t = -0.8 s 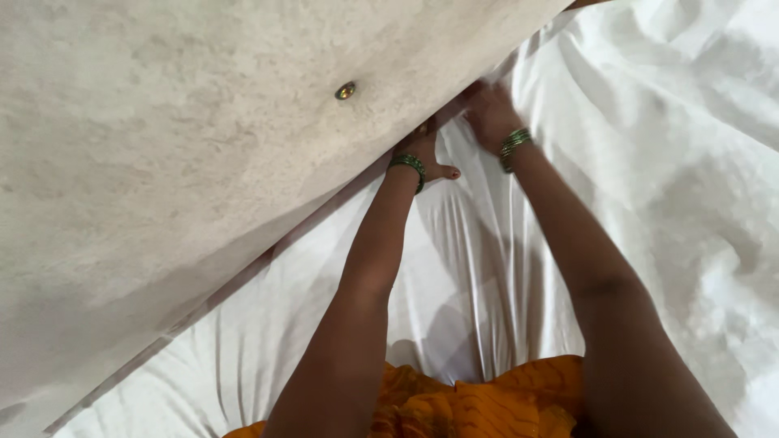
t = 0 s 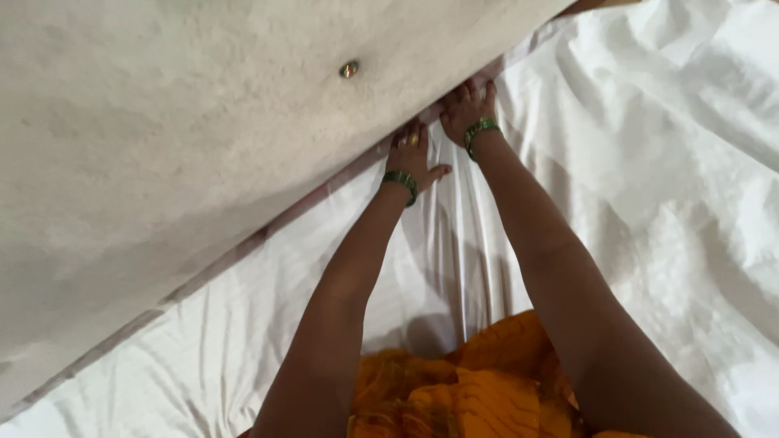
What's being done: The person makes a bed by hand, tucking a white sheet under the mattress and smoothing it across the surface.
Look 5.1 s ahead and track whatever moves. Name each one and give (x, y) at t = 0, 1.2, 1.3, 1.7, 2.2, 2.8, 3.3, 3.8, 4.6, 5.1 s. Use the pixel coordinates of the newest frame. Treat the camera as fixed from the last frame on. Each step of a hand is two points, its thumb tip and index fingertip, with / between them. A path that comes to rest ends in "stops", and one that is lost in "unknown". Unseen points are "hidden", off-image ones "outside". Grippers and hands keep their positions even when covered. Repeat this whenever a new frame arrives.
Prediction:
white bed sheet: (475, 262) (533, 296) (535, 299) (525, 301) (536, 300) (414, 316) (435, 348) (358, 401) (428, 364) (407, 364)
left hand: (451, 170)/(422, 120) (412, 186)/(392, 141) (416, 190)/(394, 141) (431, 184)/(403, 140) (398, 245)/(365, 180) (395, 253)/(373, 184) (428, 244)/(394, 219) (433, 281)/(403, 244) (415, 247)/(391, 216) (407, 257)/(370, 231)
right hand: (444, 114)/(445, 88) (409, 183)/(418, 150) (408, 187)/(419, 151) (418, 182)/(426, 153) (395, 211)/(400, 177) (402, 224)/(412, 191) (421, 220)/(416, 193) (421, 244)/(416, 211) (407, 227)/(398, 200) (398, 218)/(396, 190)

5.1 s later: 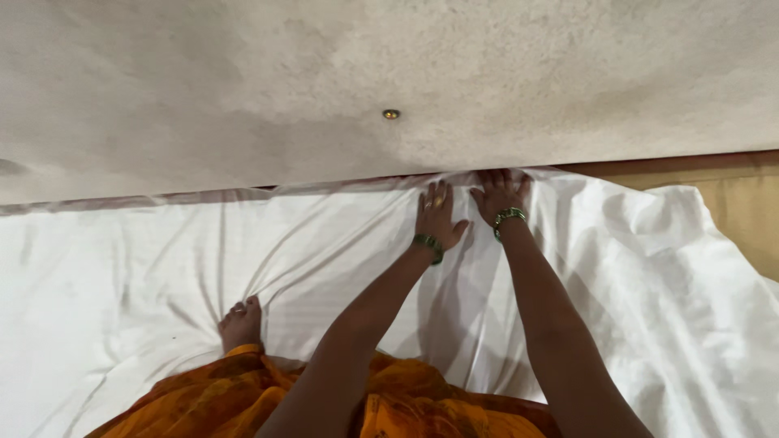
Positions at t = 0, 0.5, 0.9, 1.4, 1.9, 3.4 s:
white bed sheet: (408, 316) (402, 305) (416, 305) (432, 301) (427, 301) (424, 295)
left hand: (466, 223)/(448, 185) (472, 221)/(464, 171) (475, 226)/(474, 164) (479, 226)/(476, 162) (477, 227)/(474, 163) (480, 225)/(482, 155)
right hand: (473, 191)/(483, 169) (462, 185)/(468, 164) (477, 181)/(476, 169) (553, 170)/(561, 162) (555, 161)/(575, 149) (499, 172)/(510, 157)

